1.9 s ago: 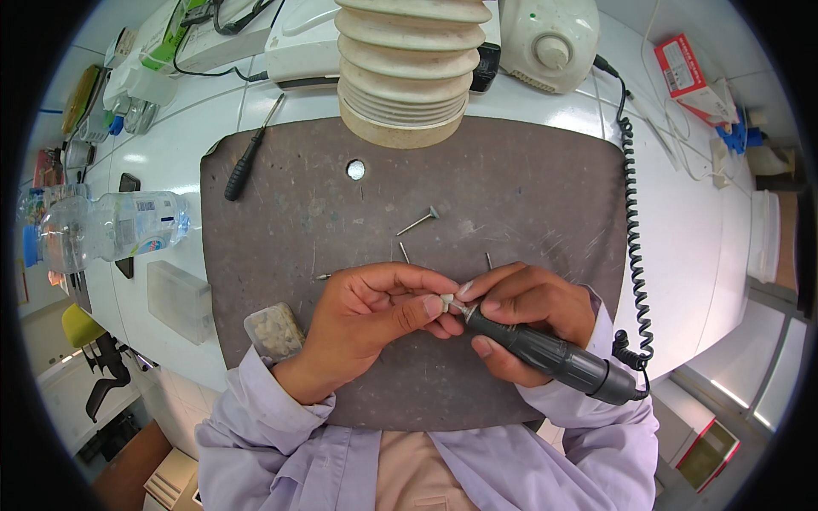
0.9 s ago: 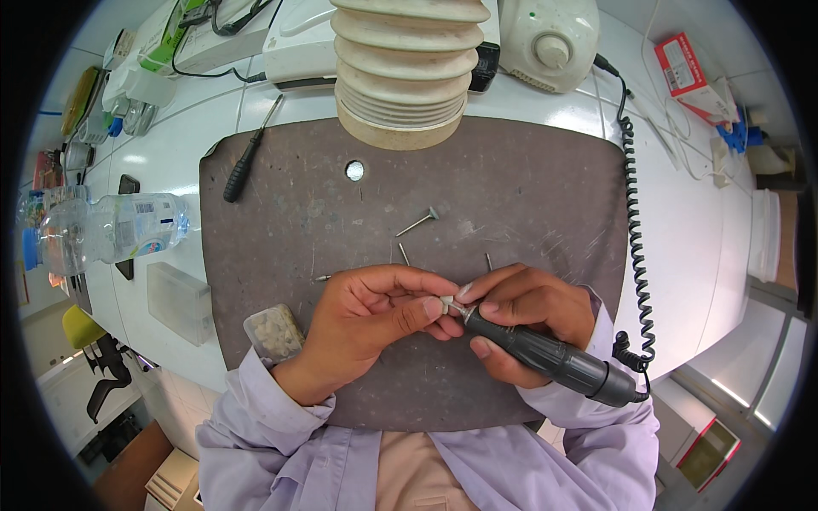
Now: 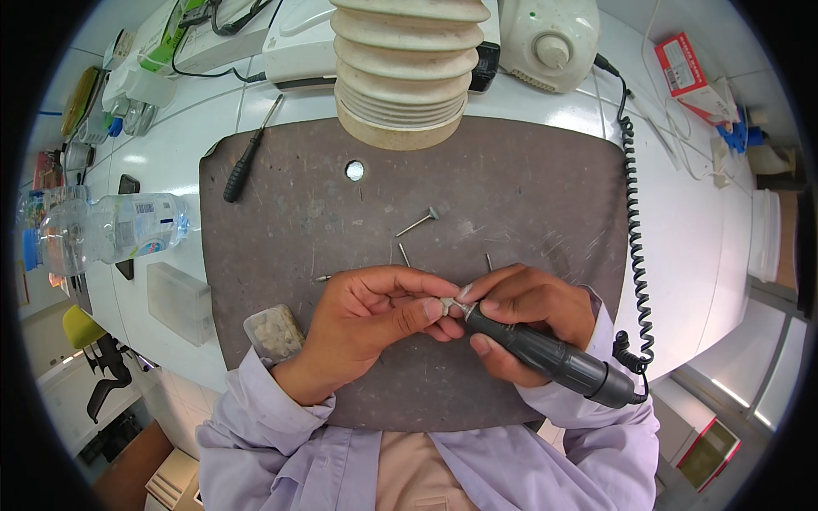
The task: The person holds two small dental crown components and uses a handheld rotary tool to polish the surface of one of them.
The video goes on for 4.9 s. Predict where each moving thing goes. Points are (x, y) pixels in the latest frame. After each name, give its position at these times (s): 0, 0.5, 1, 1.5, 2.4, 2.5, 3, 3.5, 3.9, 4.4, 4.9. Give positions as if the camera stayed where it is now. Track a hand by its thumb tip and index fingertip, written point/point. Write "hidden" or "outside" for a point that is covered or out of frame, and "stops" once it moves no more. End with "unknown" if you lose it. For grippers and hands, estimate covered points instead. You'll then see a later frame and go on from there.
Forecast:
small ivory dental crown pair: (446, 305) (448, 310) (453, 332) (453, 340) (456, 331) (456, 331) (456, 334) (454, 336) (451, 336) stops
left hand: (435, 308)/(456, 288) (436, 311)/(458, 293) (437, 330)/(462, 312) (437, 325)/(461, 329) (443, 343)/(445, 317) (443, 345)/(443, 320) (446, 352)/(439, 323) (447, 355)/(435, 326) (444, 354)/(435, 325) (446, 366)/(428, 326) (445, 366)/(422, 329)
right hand: (475, 335)/(492, 317) (481, 341)/(497, 318) (476, 343)/(495, 321) (475, 352)/(492, 324) (470, 355)/(493, 313) (470, 355)/(493, 313) (469, 354)/(492, 311) (470, 354)/(489, 313) (471, 357)/(487, 314) (474, 355)/(489, 319) (470, 349)/(483, 319)

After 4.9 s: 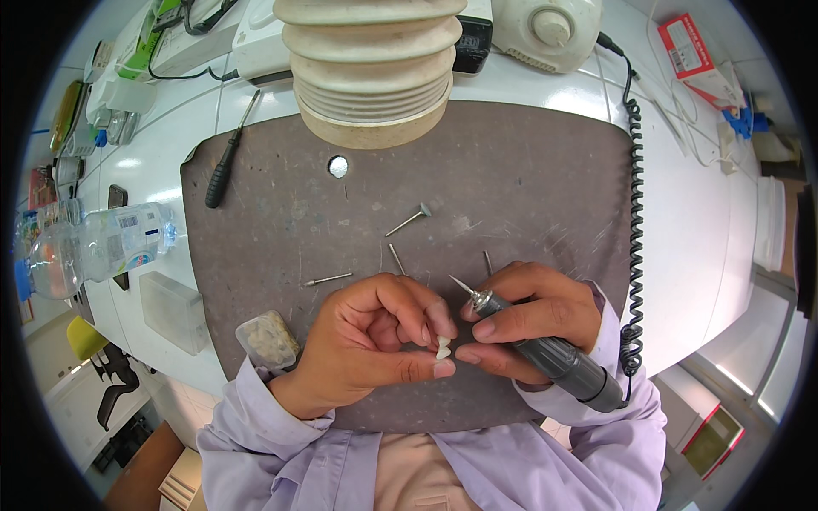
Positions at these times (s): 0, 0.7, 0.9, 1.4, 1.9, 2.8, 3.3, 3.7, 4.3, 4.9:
dark gray rotary handpiece: (548, 351) (558, 359) (563, 362) (549, 384) (546, 384) (547, 384) (543, 383) (551, 388) (540, 385) (536, 386)
left hand: (442, 374)/(416, 337) (441, 370)/(419, 332) (442, 370)/(412, 333) (439, 363)/(391, 329) (434, 359)/(383, 328) (434, 357)/(383, 326) (432, 357)/(382, 329) (438, 362)/(382, 321) (439, 359)/(383, 323) (434, 357)/(383, 329)
right hand: (469, 355)/(481, 328) (482, 371)/(484, 333) (490, 371)/(491, 329) (472, 370)/(498, 350) (471, 368)/(496, 347) (471, 364)/(488, 348) (469, 365)/(486, 351) (474, 370)/(495, 354) (471, 362)/(493, 352) (467, 359)/(488, 351)

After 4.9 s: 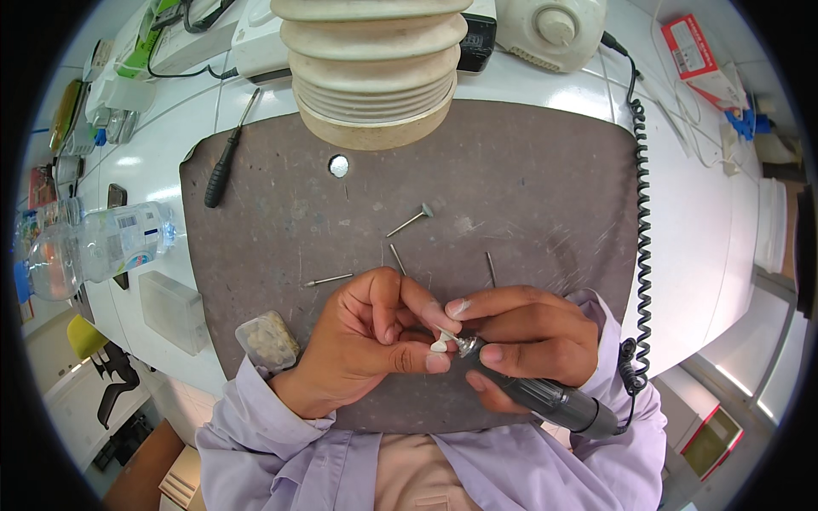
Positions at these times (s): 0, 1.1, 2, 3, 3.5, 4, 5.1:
dark gray rotary handpiece: (538, 388) (538, 390) (537, 390) (543, 371) (546, 358) (559, 347) (557, 347)
right hand: (469, 361)/(490, 354) (466, 367)/(488, 357) (466, 368)/(490, 353) (465, 362)/(475, 352) (471, 342)/(482, 332) (472, 349)/(487, 326) (476, 348)/(490, 328)

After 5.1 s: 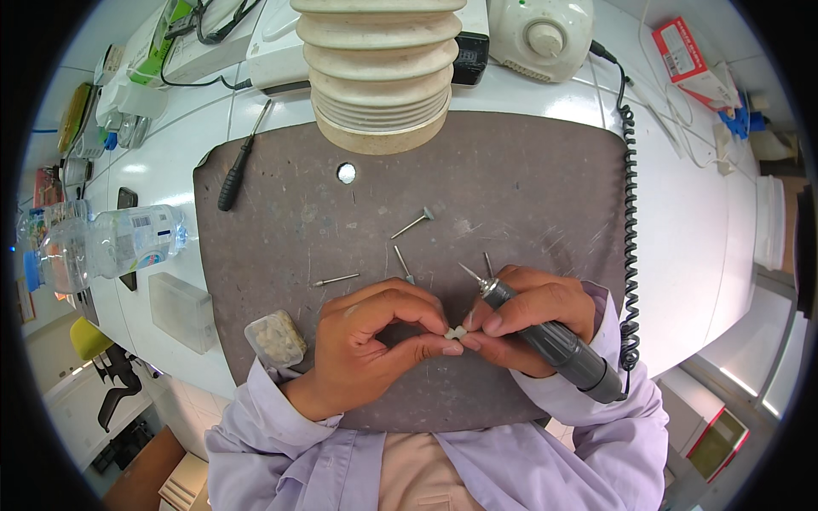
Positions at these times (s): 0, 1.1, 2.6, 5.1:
dark gray rotary handpiece: (552, 340) (550, 341) (569, 336) (561, 345)
small ivory dental crown pair: (455, 332) (454, 332) (442, 319) (439, 316)
left hand: (447, 349)/(437, 329) (446, 347)/(427, 349) (440, 338)/(429, 311) (434, 333)/(430, 304)
right hand: (475, 344)/(487, 321) (472, 342)/(485, 321) (502, 344)/(505, 305) (487, 348)/(496, 318)

